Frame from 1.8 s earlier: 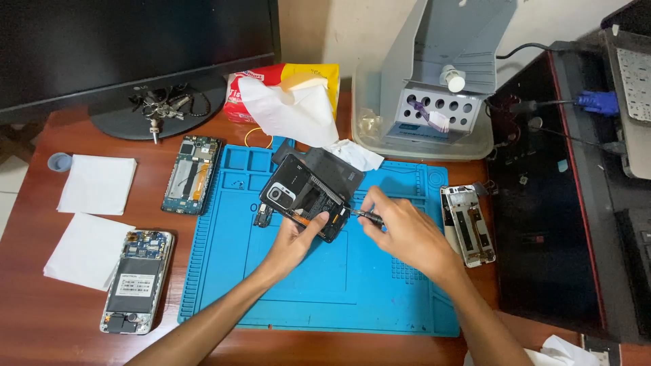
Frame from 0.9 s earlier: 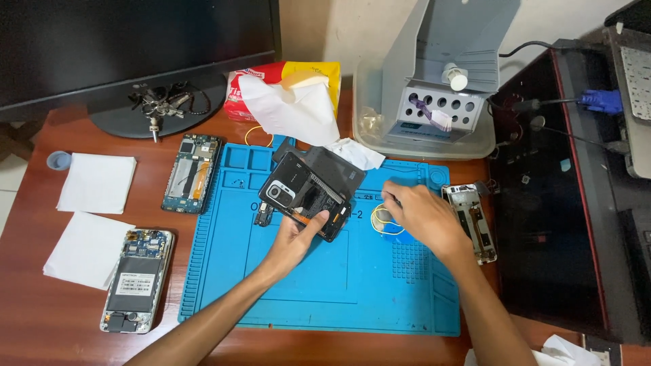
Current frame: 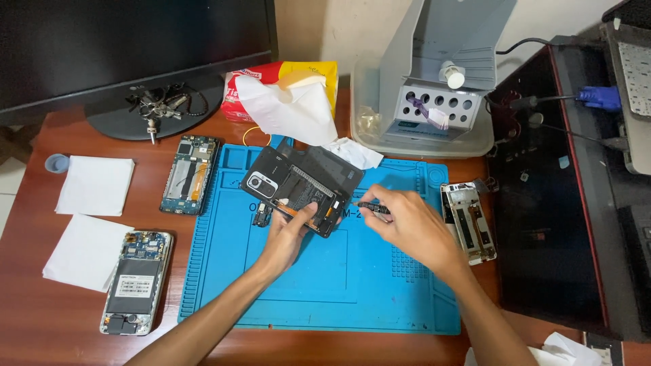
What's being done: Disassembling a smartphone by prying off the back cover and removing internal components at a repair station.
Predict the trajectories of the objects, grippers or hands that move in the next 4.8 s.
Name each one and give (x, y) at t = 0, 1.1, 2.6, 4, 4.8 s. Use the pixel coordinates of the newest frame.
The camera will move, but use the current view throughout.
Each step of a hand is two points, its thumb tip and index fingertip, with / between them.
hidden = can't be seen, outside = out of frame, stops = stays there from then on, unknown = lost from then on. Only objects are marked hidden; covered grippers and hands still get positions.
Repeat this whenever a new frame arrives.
left hand: (324, 202)/(313, 185) (324, 213)/(327, 188) (323, 213)/(323, 186) (323, 201)/(315, 189) (327, 210)/(325, 188)
right hand: (369, 218)/(364, 208) (367, 221)/(369, 210) (379, 208)/(371, 206) (360, 223)/(358, 219) (362, 208)/(377, 237)

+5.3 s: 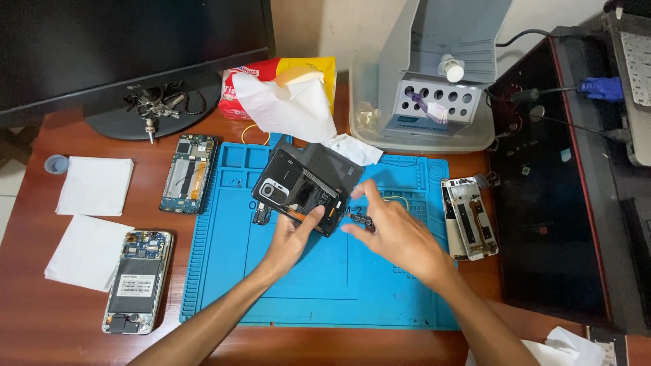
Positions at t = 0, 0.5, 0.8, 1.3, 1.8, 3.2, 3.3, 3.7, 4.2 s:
right hand: (355, 227)/(358, 197) (357, 223)/(358, 212) (357, 226)/(357, 208) (359, 217)/(358, 222) (390, 194)/(387, 204) (360, 226)/(357, 221) (358, 224)/(354, 220) (353, 213)/(370, 240) (352, 234)/(350, 204)

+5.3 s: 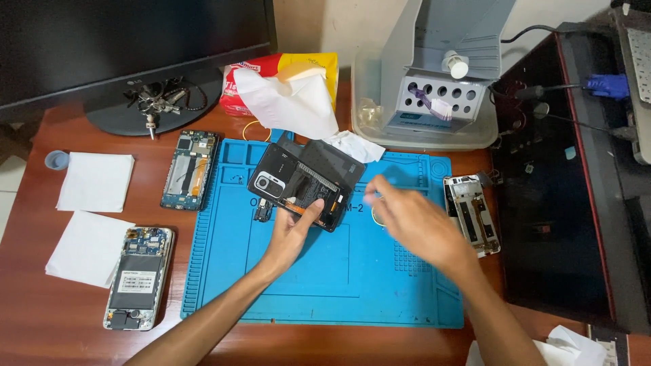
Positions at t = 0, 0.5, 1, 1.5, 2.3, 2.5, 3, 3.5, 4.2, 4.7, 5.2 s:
small black precision screwdriver: (382, 197) (395, 193) (377, 210) (355, 229) (353, 232) (353, 232) (354, 237) (353, 237) (353, 239) (353, 238) (361, 233)
left hand: (323, 203)/(318, 177) (321, 205)/(315, 178) (322, 203)/(313, 178) (315, 200)/(302, 176) stops
right hand: (380, 210)/(370, 201) (393, 191)/(391, 202) (382, 192)/(369, 188) (352, 236)/(340, 225) (346, 235)/(335, 223) (345, 236)/(337, 232) (345, 246)/(347, 226) (347, 228)/(351, 238) (344, 244)/(344, 230) (348, 230)/(350, 239) (364, 237)/(347, 226)

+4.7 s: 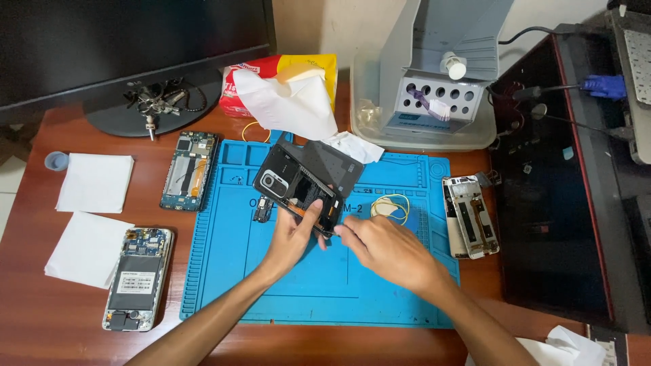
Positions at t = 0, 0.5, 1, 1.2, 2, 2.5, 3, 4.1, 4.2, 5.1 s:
small black precision screwdriver: (352, 238) (360, 233) (396, 196) (397, 195) (360, 230) (357, 229) (358, 231) (355, 235) stops
right hand: (347, 230)/(349, 240) (364, 238)/(347, 226) (392, 191)/(389, 202) (392, 189)/(385, 199) (358, 237)/(348, 223) (351, 237)/(349, 228) (347, 224)/(357, 240) (350, 232)/(349, 238) (349, 241)/(346, 230) (355, 243)/(350, 234)

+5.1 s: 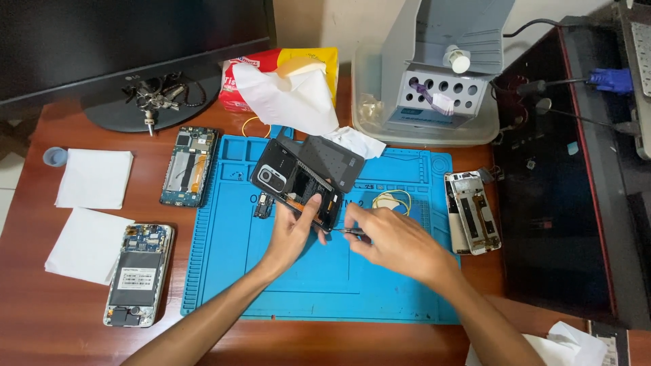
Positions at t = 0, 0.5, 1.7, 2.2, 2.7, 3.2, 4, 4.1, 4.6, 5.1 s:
black smartphone with back removed: (297, 186) (297, 185) (297, 184) (295, 184) (296, 183) (296, 186) (311, 229) (324, 234) (312, 207) (304, 200)
small black precision screwdriver: (358, 233) (398, 193) hidden hidden hidden (409, 204) (419, 216) stops
left hand: (315, 199)/(299, 167) (315, 201)/(299, 168) (317, 195)/(300, 161) (313, 194)/(301, 165) (316, 197)/(292, 162) (315, 200)/(291, 164) (320, 216)/(322, 186) (322, 219)/(324, 195) (309, 202)/(268, 175) (312, 201)/(261, 158)
right hand: (357, 239)/(352, 231) (398, 195)/(390, 199) unknown

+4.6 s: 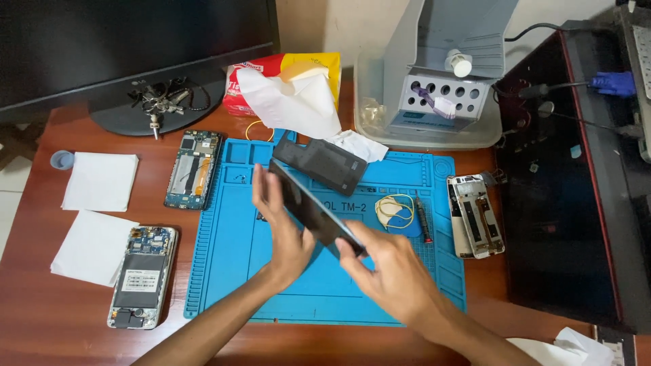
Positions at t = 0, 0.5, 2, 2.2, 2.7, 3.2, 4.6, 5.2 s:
black smartphone with back removed: (315, 208) (307, 202) (307, 202) (308, 202) (306, 199) (307, 198) (303, 200) (300, 206)
SIM card tray: hidden hidden hidden hidden hidden hidden (371, 195) (393, 178)
left hand: (313, 204)/(272, 177) (315, 203)/(265, 160) (331, 208)/(272, 155) (332, 208)/(274, 155) (331, 208)/(268, 159) (327, 206)/(264, 163) (317, 194)/(267, 157) (315, 196)/(275, 157)
right hand: (341, 248)/(333, 231) (320, 246)/(311, 212) (339, 248)/(318, 226) (339, 248)/(319, 226) (335, 245)/(325, 229) (342, 240)/(333, 226) (388, 195)/(378, 187) (354, 210)/(348, 191)

